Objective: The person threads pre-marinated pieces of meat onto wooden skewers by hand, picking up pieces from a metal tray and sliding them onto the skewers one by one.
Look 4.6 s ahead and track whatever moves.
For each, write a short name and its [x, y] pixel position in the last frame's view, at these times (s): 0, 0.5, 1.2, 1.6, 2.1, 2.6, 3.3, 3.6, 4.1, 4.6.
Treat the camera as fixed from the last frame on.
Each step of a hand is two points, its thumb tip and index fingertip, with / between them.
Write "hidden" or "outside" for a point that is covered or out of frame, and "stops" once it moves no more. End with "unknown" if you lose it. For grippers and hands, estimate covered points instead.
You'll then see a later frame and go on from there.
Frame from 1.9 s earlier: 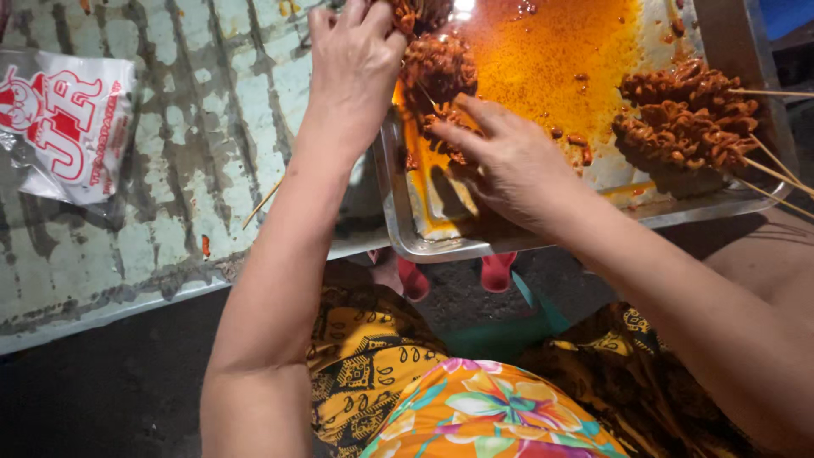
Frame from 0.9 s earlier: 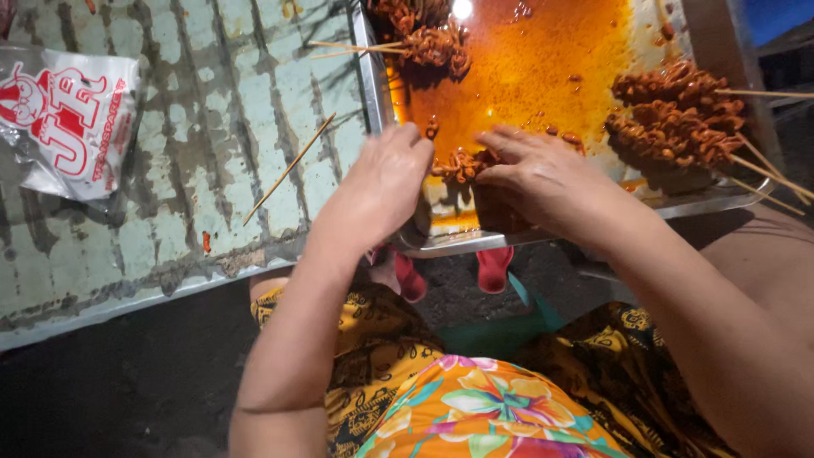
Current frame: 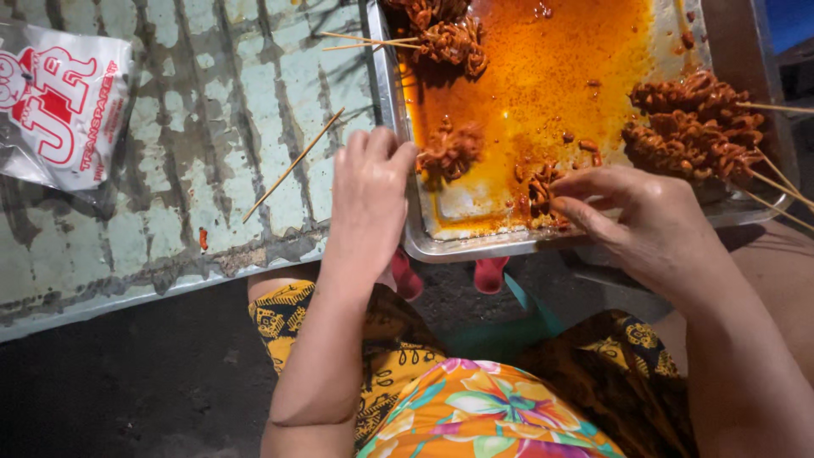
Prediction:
skewer of orange marinated meat: [455, 51] [457, 57] [513, 97] [535, 142] [457, 117] [449, 96] stops
skewer of orange marinated meat: [446, 34] [446, 34] [446, 34] [446, 34] [446, 34] [466, 47] [551, 155] [553, 151] [555, 153] [545, 159]
left hand: [401, 173]/[415, 150] [397, 49]/[401, 48] [446, 132]/[439, 121] [464, 173]/[460, 163] [403, 126]/[403, 115] [409, 77]/[414, 72] [494, 198]/[495, 181] [498, 202]/[500, 185] [495, 206]/[501, 181] [495, 203]/[496, 188]
right hand: [566, 206]/[561, 187] [569, 210]/[573, 187] [559, 199]/[555, 182] [564, 176]/[552, 160] [559, 223]/[553, 200] [556, 190]/[549, 173] [551, 161]/[539, 145] [548, 164]/[535, 152] [572, 151]/[549, 128] [597, 131]/[572, 119]

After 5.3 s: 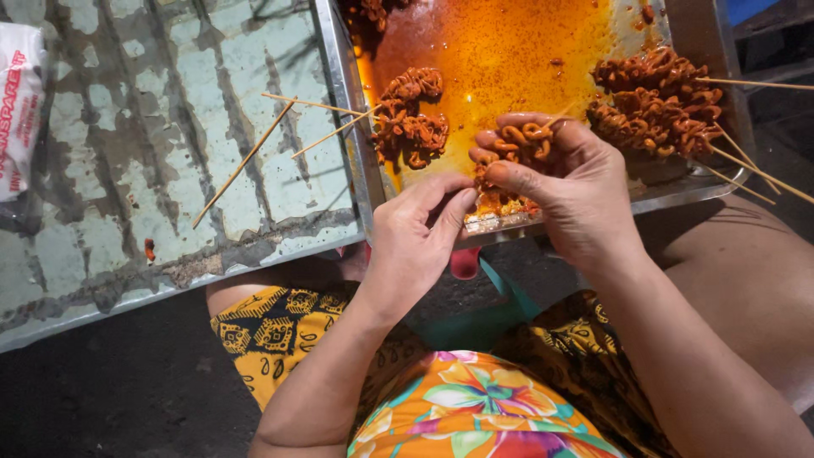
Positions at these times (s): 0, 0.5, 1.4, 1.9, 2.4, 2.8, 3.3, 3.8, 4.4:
skewer of orange marinated meat: [514, 150] [504, 151] [497, 148] [459, 136] [437, 131] [431, 132] [430, 131] [449, 144] [455, 154]
strip of orange marinated meat: hidden hidden hidden [508, 166] [513, 163] [536, 163] [517, 160] [515, 148] [530, 141]
left hand: [469, 197]/[467, 186] [457, 191]/[456, 175] [452, 189]/[451, 168] [427, 179]/[423, 165] [408, 176]/[405, 163] [404, 178]/[400, 163] [402, 178]/[399, 165] [414, 183]/[413, 167] [419, 189]/[418, 173]
right hand: [502, 166]/[509, 121] [532, 172]/[540, 85] [549, 125]/[539, 96] [508, 181]/[523, 168] [532, 156]/[537, 150] [544, 138]/[529, 123] [530, 163]/[528, 143] [537, 151]/[531, 128] [556, 155]/[550, 134]

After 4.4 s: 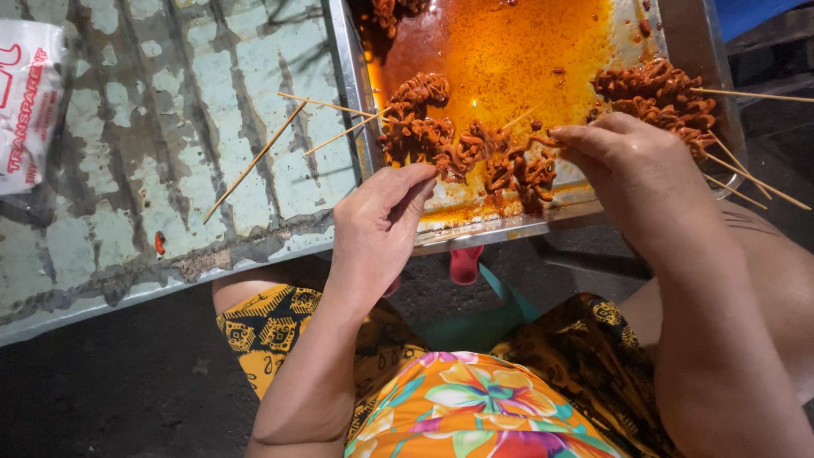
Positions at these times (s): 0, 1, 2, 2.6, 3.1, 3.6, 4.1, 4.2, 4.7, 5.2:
skewer of orange marinated meat: [467, 150] [485, 160] [486, 158] [480, 149] [498, 153] [450, 138] [493, 160] stops
strip of orange marinated meat: [538, 142] [567, 113] [552, 117] [545, 118] [548, 120] [539, 113] [571, 112] [574, 112] [562, 122] [558, 123]
left hand: [429, 185]/[428, 169] [436, 192]/[436, 175] [432, 198]/[433, 177] [427, 195]/[433, 166] [439, 209]/[448, 176] [409, 184]/[405, 167] [440, 195]/[441, 177] [441, 195]/[442, 177] [433, 199]/[435, 176] [433, 199]/[438, 178]
right hand: [563, 156]/[558, 136] [594, 99]/[593, 86] [578, 109]/[582, 100] [569, 116]/[578, 102] [560, 118]/[569, 94] [573, 136]/[580, 123] [600, 106]/[598, 101] [600, 106]/[597, 102] [591, 115]/[596, 102] [592, 114]/[588, 104]

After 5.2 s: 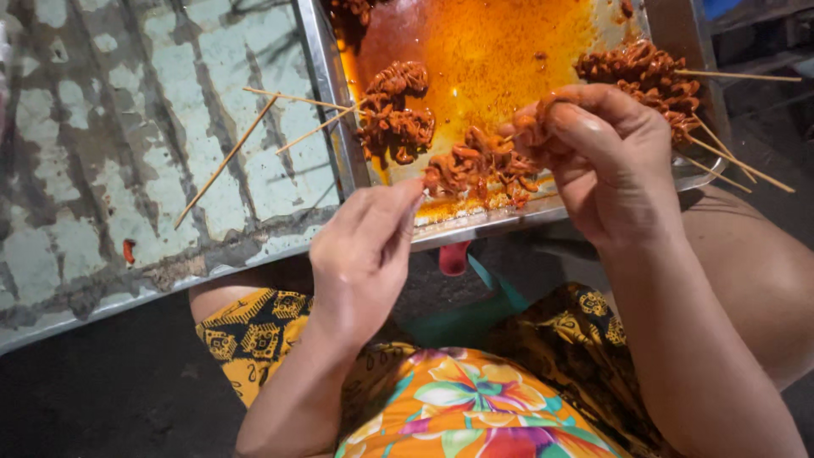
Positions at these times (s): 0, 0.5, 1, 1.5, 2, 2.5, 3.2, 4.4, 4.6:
skewer of orange marinated meat: [468, 160] [468, 161] [466, 154] [478, 153] [473, 147] [479, 150] [472, 157] [489, 179] [473, 169]
strip of orange marinated meat: [534, 123] [534, 125] [525, 124] [513, 124] [511, 122] [521, 123] [527, 126] [531, 160] [527, 149]
right hand: [567, 113]/[563, 103] [569, 107]/[547, 99] [552, 119]/[537, 109] [542, 115]/[528, 102] [551, 109]/[521, 109] [562, 111]/[548, 90] [566, 109]/[551, 101] [553, 137]/[515, 117] [562, 126]/[531, 118]

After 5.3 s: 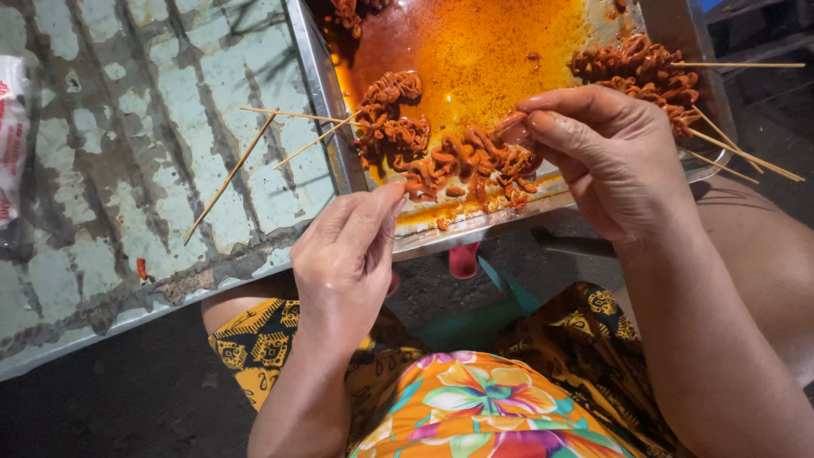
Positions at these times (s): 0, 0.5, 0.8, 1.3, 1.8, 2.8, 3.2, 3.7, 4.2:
skewer of orange marinated meat: [458, 160] [469, 154] [472, 151] [474, 152] [475, 155] [471, 143] [474, 149] [471, 146] [472, 154]
strip of orange marinated meat: [509, 130] [511, 118] [509, 121] [508, 126] [525, 106] [514, 104] [516, 108] [507, 105] [503, 122]
left hand: [395, 208]/[394, 187] [404, 219]/[408, 189] [411, 218]/[414, 190] [413, 210]/[413, 188] [415, 214]/[415, 192] [408, 211]/[409, 184] [406, 217]/[413, 188] [406, 223]/[410, 189] [405, 212]/[407, 190]
right hand: [548, 121]/[537, 104] [537, 122]/[541, 101] [535, 130]/[538, 106] [570, 105]/[550, 97] [552, 103]/[550, 87] [551, 111]/[551, 90] [552, 105]/[549, 90] [530, 120]/[537, 98] [566, 97]/[550, 65]

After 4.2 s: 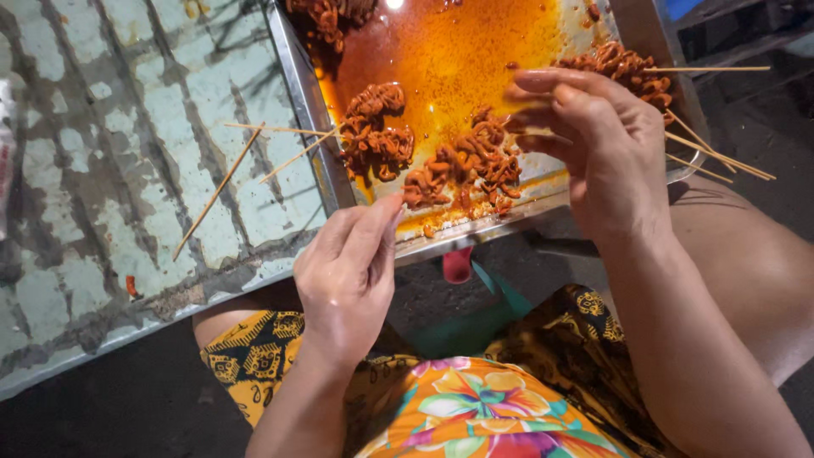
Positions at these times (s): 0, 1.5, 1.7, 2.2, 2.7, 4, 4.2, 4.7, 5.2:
skewer of orange marinated meat: [458, 158] [457, 154] [453, 152] [459, 151] [455, 149] [470, 154] [473, 151] [476, 145] [490, 130]
strip of orange marinated meat: [487, 126] [508, 116] [508, 113] [508, 113] [509, 109] [502, 117] [505, 114] [510, 115] [525, 96]
left hand: [394, 217]/[395, 195] [389, 211]/[387, 189] [384, 213]/[383, 190] [386, 214]/[388, 188] [386, 208]/[386, 185] [404, 219]/[408, 193] [419, 205]/[414, 188] [423, 203]/[420, 185] [417, 200]/[413, 185]
right hand: [547, 100]/[531, 70] [539, 110]/[542, 90] [542, 114]/[548, 91] [537, 113]/[539, 90] [539, 112]/[549, 89] [528, 118]/[522, 101] [531, 114]/[527, 93] [491, 142]/[499, 100] [507, 121]/[506, 82]

